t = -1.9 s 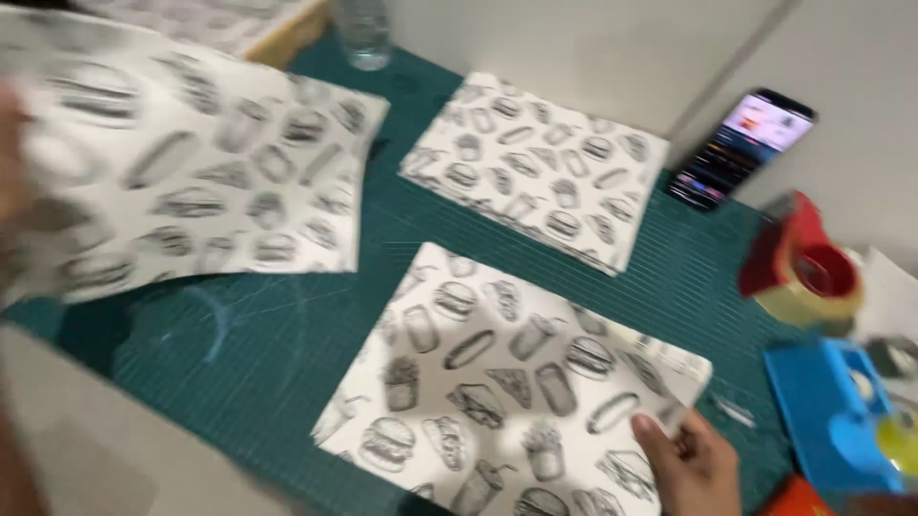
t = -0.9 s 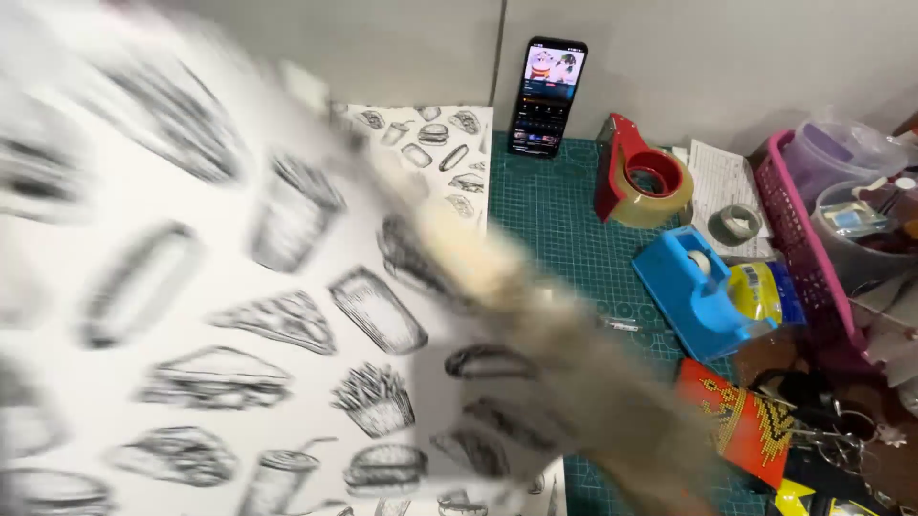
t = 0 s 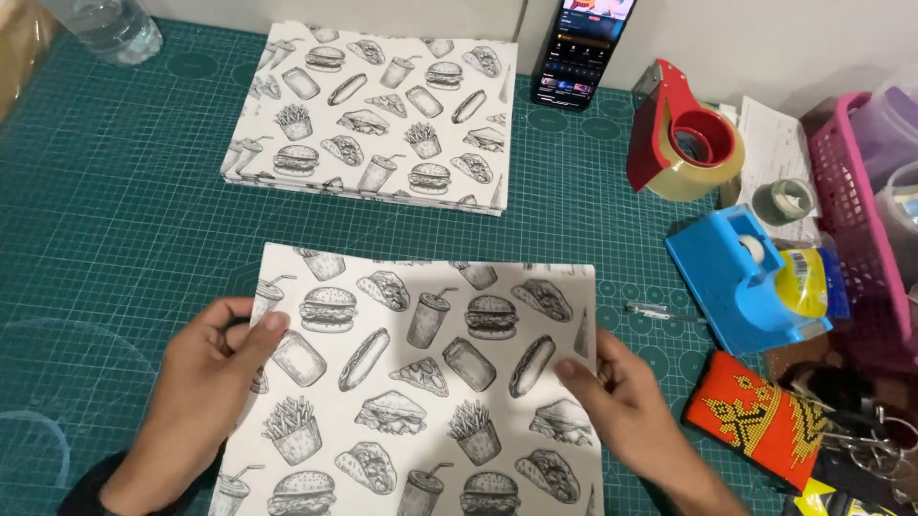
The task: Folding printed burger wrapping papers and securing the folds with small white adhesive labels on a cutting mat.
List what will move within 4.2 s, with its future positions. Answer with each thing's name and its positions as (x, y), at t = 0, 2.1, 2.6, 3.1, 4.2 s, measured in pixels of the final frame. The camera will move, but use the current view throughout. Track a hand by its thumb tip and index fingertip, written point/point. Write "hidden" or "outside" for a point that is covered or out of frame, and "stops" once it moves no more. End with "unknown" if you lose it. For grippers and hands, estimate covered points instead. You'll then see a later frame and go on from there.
bundle of printed burger wrapping papers: (416, 401) (284, 404) (331, 355) (403, 243) (316, 102)
left hand: (279, 316)/(281, 321) (268, 341)/(269, 329) (275, 354)/(290, 310) (292, 248)/(279, 273) (259, 187)/(239, 136)

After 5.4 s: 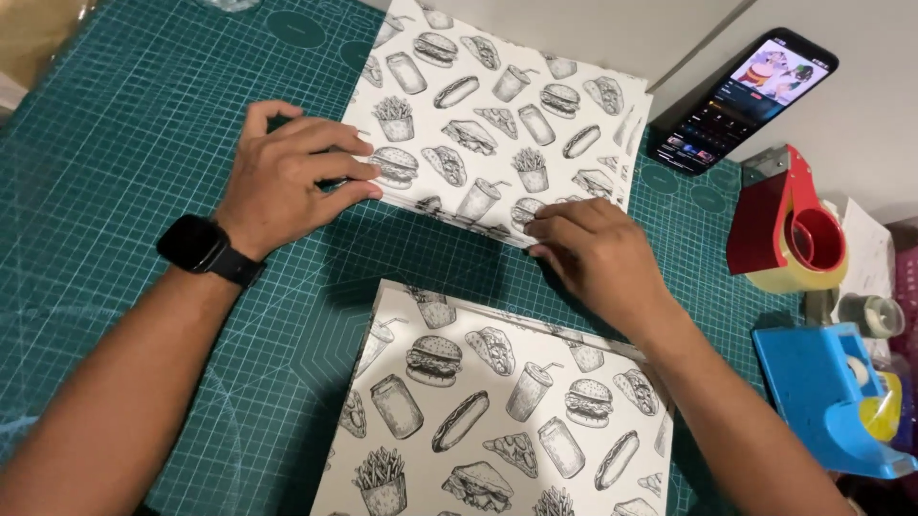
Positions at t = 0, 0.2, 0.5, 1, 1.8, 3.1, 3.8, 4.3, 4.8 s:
stack of printed burger wrapping papers: (505, 444) (505, 444) (505, 444) (505, 444) (505, 444) (503, 415) (506, 408) stops
left hand: (380, 191)/(368, 176) (321, 126)/(342, 114) (323, 126)/(327, 114) (352, 183)/(347, 136) (643, 428)/(645, 425) (593, 381)/(622, 390) (624, 401)/(634, 397) (603, 375)/(648, 398) (599, 388)/(648, 397)
right hand: (529, 249)/(531, 233) (527, 246)/(528, 235) (529, 246)/(530, 240) (535, 244)/(532, 232) (683, 418)/(709, 390) (653, 409)/(702, 388) (679, 422)/(740, 407) (689, 416)/(704, 390) (681, 408)/(708, 382)

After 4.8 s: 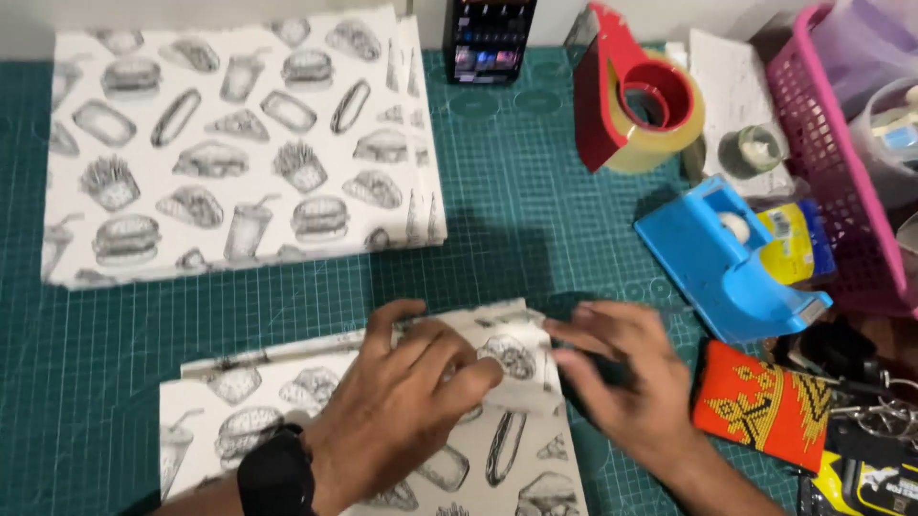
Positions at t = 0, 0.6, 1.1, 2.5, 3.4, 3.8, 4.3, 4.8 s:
left hand: (453, 379)/(491, 375) (452, 374)/(489, 366) (453, 377)/(490, 370) (477, 377)/(484, 377) (443, 377)/(473, 373) (445, 383)/(474, 379) (449, 377)/(478, 383) (454, 368)/(479, 384)
right hand: (554, 358)/(570, 318) (536, 365)/(552, 325) (541, 360)/(554, 315) (571, 367)/(555, 341) (539, 385)/(553, 356) (536, 366)/(551, 333) (537, 369)/(544, 338) (538, 359)/(544, 331)

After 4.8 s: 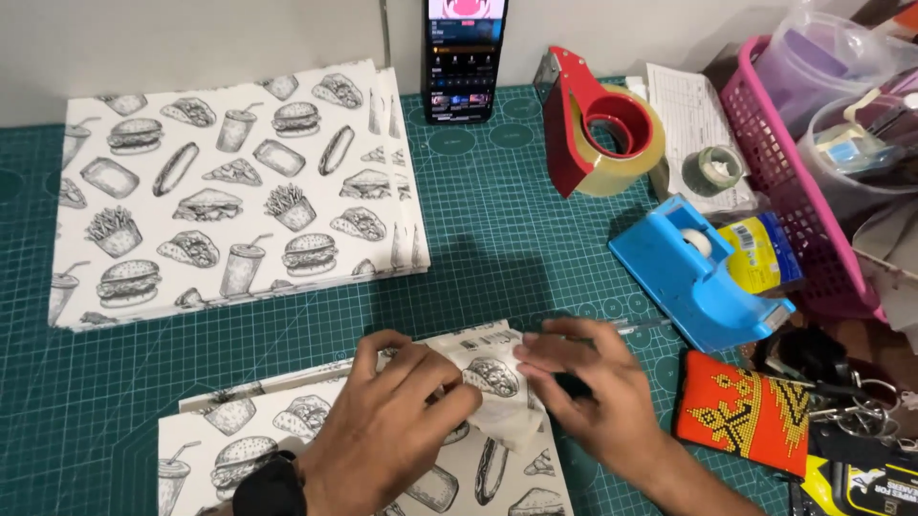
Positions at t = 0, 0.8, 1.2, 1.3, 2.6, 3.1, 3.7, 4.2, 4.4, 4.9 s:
right hand: (522, 377)/(525, 349) (541, 382)/(548, 348) (528, 397)/(537, 367) (543, 390)/(546, 359) (517, 377)/(527, 347) (517, 380)/(527, 342) (517, 374)/(526, 333) (516, 376)/(526, 337) (519, 385)/(523, 351) (516, 380)/(527, 340)

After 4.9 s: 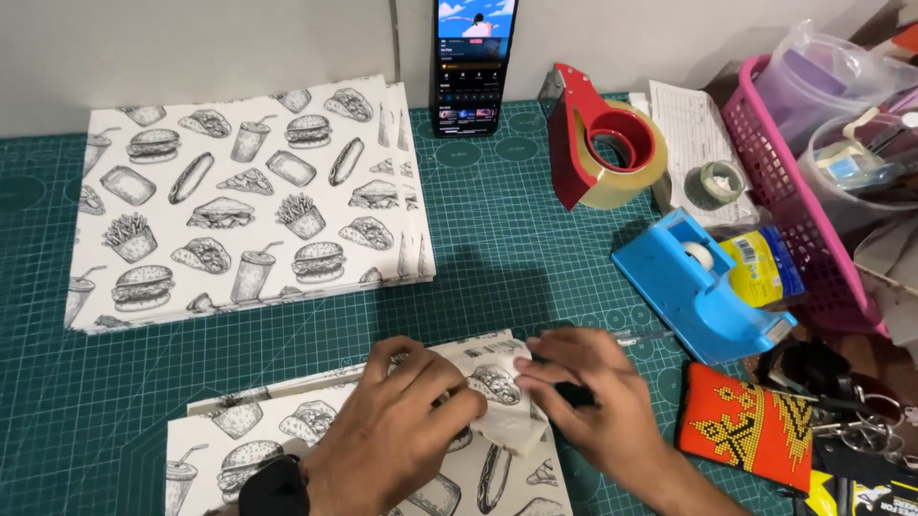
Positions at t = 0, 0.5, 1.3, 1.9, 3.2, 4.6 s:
left hand: (449, 401)/(468, 411) (440, 396)/(482, 391) (446, 402)/(468, 407) (458, 407)/(472, 401) (437, 401)/(471, 407) (436, 405)/(464, 408)
right hand: (520, 389)/(531, 349) (524, 389)/(538, 346) (520, 389)/(525, 358) (530, 407)/(537, 374) (543, 392)/(540, 368) (523, 395)/(528, 365)

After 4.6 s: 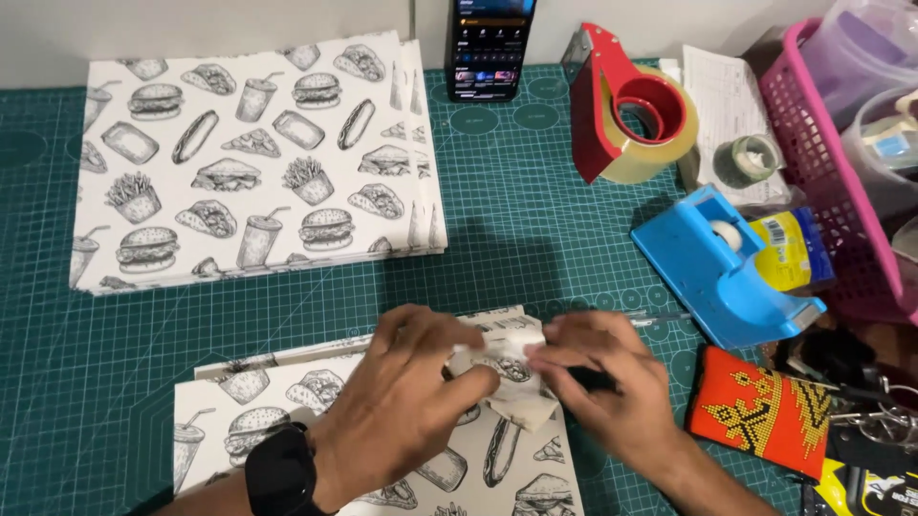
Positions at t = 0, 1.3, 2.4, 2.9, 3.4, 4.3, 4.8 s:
left hand: (446, 380)/(475, 384) (448, 376)/(486, 382) (458, 378)/(493, 379) (461, 376)/(488, 379) (466, 375)/(486, 378) (464, 384)/(475, 383) (452, 383)/(480, 381)
right hand: (536, 373)/(542, 343) (558, 380)/(563, 355) (552, 372)/(564, 334) (552, 372)/(567, 330) (552, 366)/(565, 325) (538, 384)/(550, 353) (539, 374)/(550, 337)

